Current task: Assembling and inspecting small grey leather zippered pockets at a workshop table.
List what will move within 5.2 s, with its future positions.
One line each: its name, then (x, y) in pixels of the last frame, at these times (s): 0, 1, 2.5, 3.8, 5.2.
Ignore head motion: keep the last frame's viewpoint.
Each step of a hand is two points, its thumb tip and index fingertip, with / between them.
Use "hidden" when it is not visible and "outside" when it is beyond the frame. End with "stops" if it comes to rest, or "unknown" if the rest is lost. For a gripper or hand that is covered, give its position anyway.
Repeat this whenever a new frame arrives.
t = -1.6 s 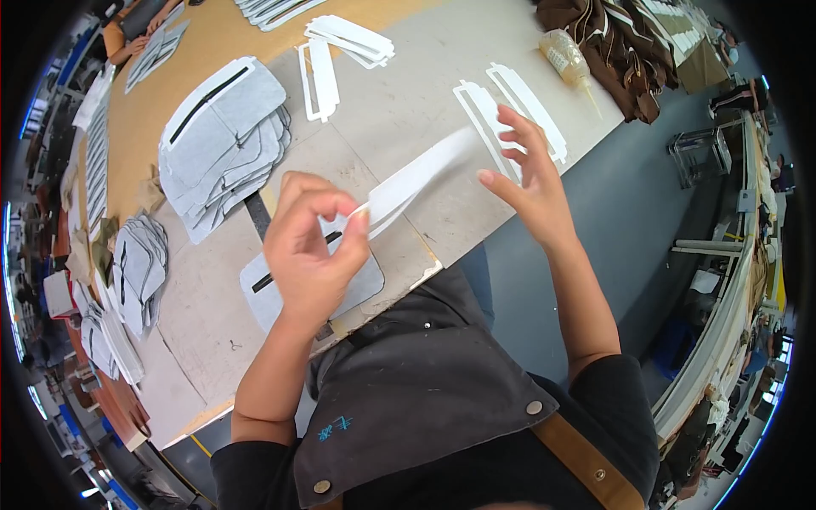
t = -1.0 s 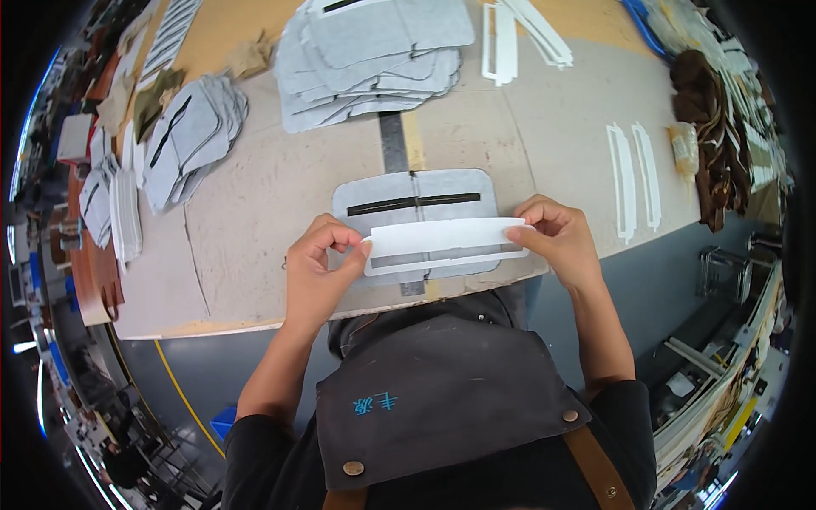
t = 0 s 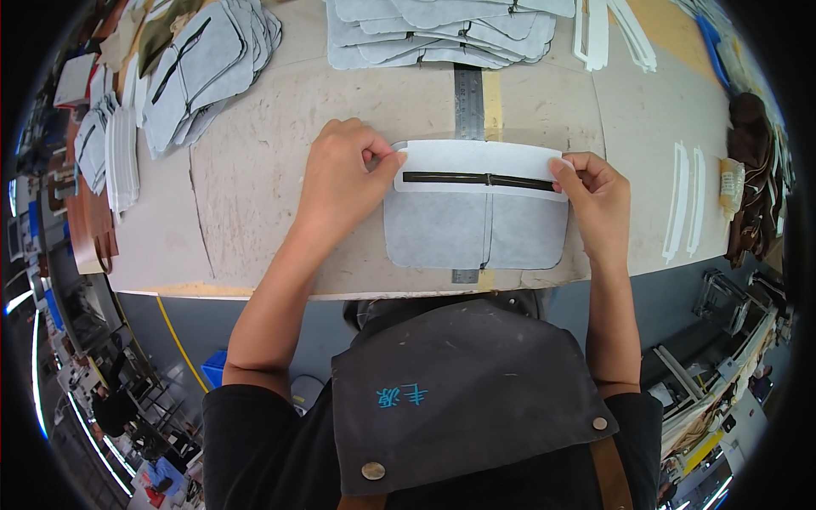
left hand: (397, 159)/(383, 160) (398, 155)/(384, 160) (383, 179)/(385, 176) (382, 181)/(384, 175) (508, 209)/(516, 197)
right hand: (552, 159)/(553, 166) (552, 157)/(554, 165) (555, 173)/(562, 176) (559, 225)/(557, 190) (554, 217)/(557, 199)

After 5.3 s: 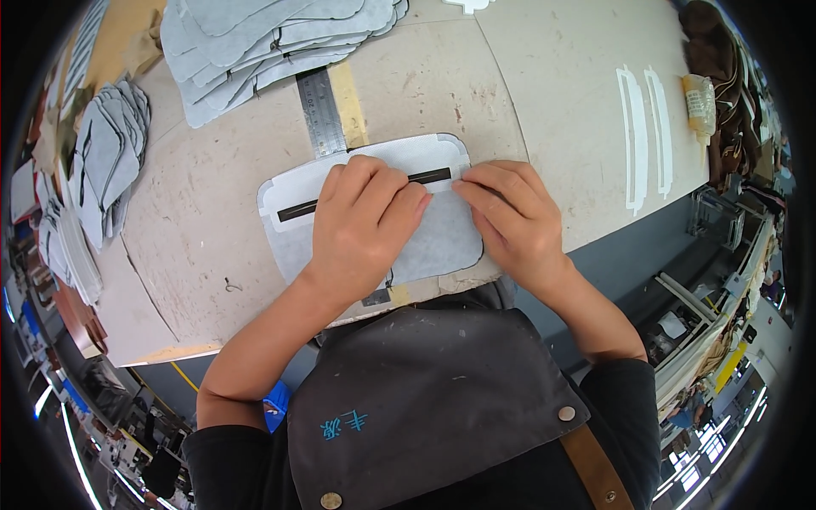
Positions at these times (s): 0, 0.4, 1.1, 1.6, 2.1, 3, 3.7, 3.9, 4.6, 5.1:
white slotted reinforcement strip: (361, 168) (363, 165) (366, 176) (369, 173) (366, 176) (378, 170) (385, 181) (389, 233) (378, 161) (383, 158)
left hand: (416, 205)/(415, 192) (400, 208)/(399, 194) (300, 228)/(295, 223) (317, 234)/(318, 223) (311, 261)/(315, 233) (361, 182)/(358, 145) (362, 193)/(354, 184) (372, 246)/(356, 242) (400, 146)/(385, 141) (405, 135)/(385, 135)
right hand: (477, 205)/(464, 181) (469, 215)/(451, 183) (432, 224)/(396, 201) (423, 229)/(390, 202) (478, 229)/(451, 197) (414, 124)/(434, 131) (390, 145)/(388, 133) (394, 139)/(391, 126) (453, 194)/(437, 175) (448, 196)/(435, 177)

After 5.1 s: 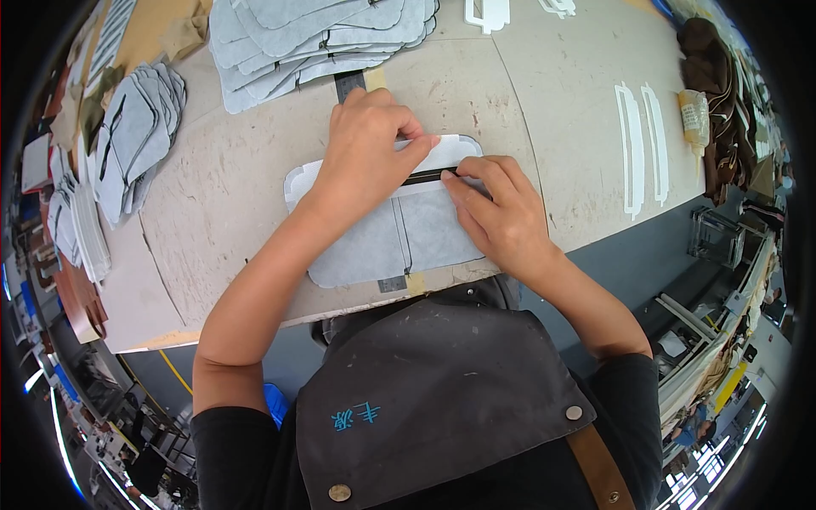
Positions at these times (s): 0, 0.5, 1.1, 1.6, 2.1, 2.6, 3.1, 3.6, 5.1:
white slotted reinforcement strip: (405, 159) (405, 159) (396, 172) (392, 167) (387, 168) (386, 168) (388, 169) (393, 167) (389, 174)
left hand: (427, 140)/(409, 139) (426, 139)/(407, 139) (397, 151)/(378, 145) (402, 144)/(386, 136) (350, 155)/(338, 150) (353, 153)/(338, 150) (325, 180)/(311, 147) (379, 219)/(383, 160) (299, 250)/(307, 216)
right hand: (463, 198)/(453, 178) (463, 202)/(449, 178) (465, 209)/(439, 174) (458, 204)/(421, 168) (421, 212)/(374, 190) (413, 216)/(381, 190) (419, 209)/(382, 178) (429, 207)/(404, 165) (513, 212)/(489, 173)

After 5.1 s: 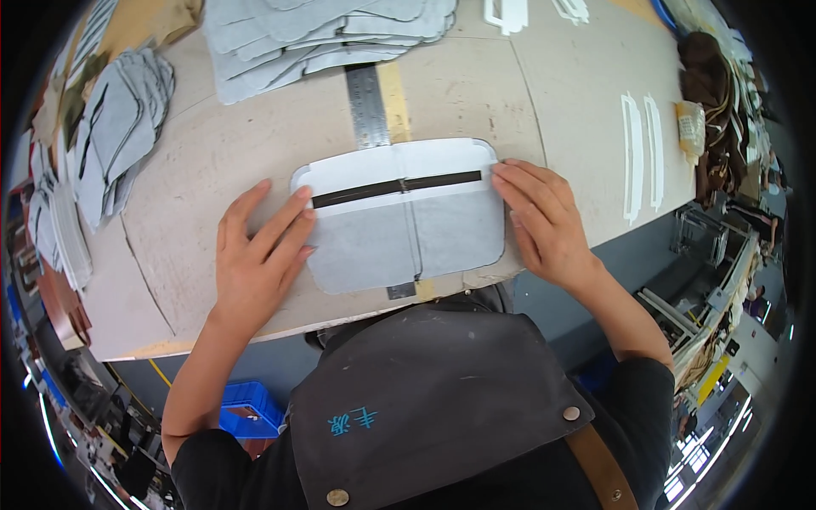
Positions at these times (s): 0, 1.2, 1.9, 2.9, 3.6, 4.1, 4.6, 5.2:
white slotted reinforcement strip: (395, 173) (434, 169) (426, 181) (401, 176) (382, 168) (381, 169) (380, 168) (396, 162)
left hand: (296, 250)/(306, 216) (456, 162)/(453, 146) (441, 154)/(435, 154) (314, 191)/(322, 173) (306, 174)/(304, 159) (322, 169)/(315, 165) (321, 169)/(314, 164) (374, 235)/(378, 178)
right hand: (519, 215)/(499, 177) (490, 187)/(493, 152) (483, 192)/(479, 155) (512, 161)/(508, 138) (401, 248)/(360, 219) (378, 257)/(343, 224) (378, 256)/(343, 223) (451, 223)/(432, 166)

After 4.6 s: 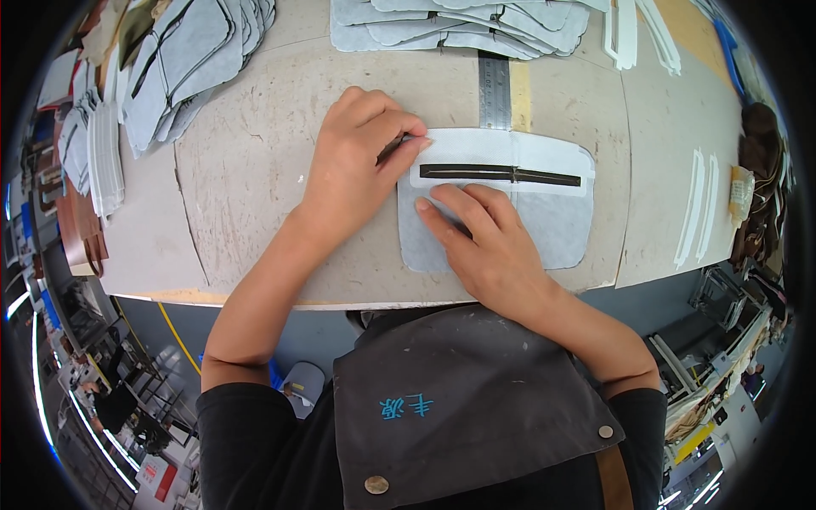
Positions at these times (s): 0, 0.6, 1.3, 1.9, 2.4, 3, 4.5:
white slotted reinforcement strip: (501, 161) (502, 159) (499, 157) (499, 158) (503, 156) (495, 152) outside
grey zippered pocket panel: (497, 201) (492, 205) (490, 201) (486, 201) (485, 199) (488, 197) outside
grey zippered pocket panel: (176, 59) (176, 59) (176, 59) (176, 59) (176, 59) (176, 59) (462, 153)
left hand: (417, 144)/(414, 138) (454, 223)/(476, 169) (470, 213)/(488, 194) (464, 229)/(497, 195) (415, 198)/(439, 175) (420, 145)/(425, 125) (399, 81)/(383, 28)
right hand: (453, 245)/(428, 205) (527, 229)/(527, 170) (519, 235)/(508, 199) (514, 236)/(504, 201) (560, 229)/(560, 193) (571, 170)/(572, 145) (537, 136)/(498, 122)

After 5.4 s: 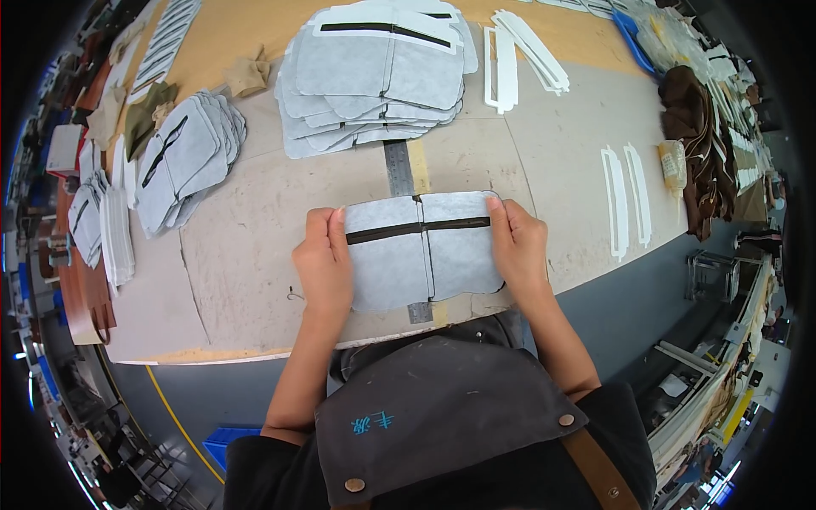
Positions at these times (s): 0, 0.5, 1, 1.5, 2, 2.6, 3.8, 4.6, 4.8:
white slotted reinforcement strip: (616, 203) (616, 203) (616, 203) (616, 203) (616, 203) (616, 203) (622, 188) (459, 244) (428, 265)
left hand: (340, 211)/(336, 215) (355, 234)/(344, 204) (351, 237)/(349, 212) (384, 277)/(369, 214) (447, 278)/(436, 211) (413, 300)/(390, 212) (604, 233)/(606, 227) (378, 253)/(372, 247) (360, 277)/(354, 277)
right hand: (491, 198)/(498, 225) (430, 263)/(428, 210) unknown

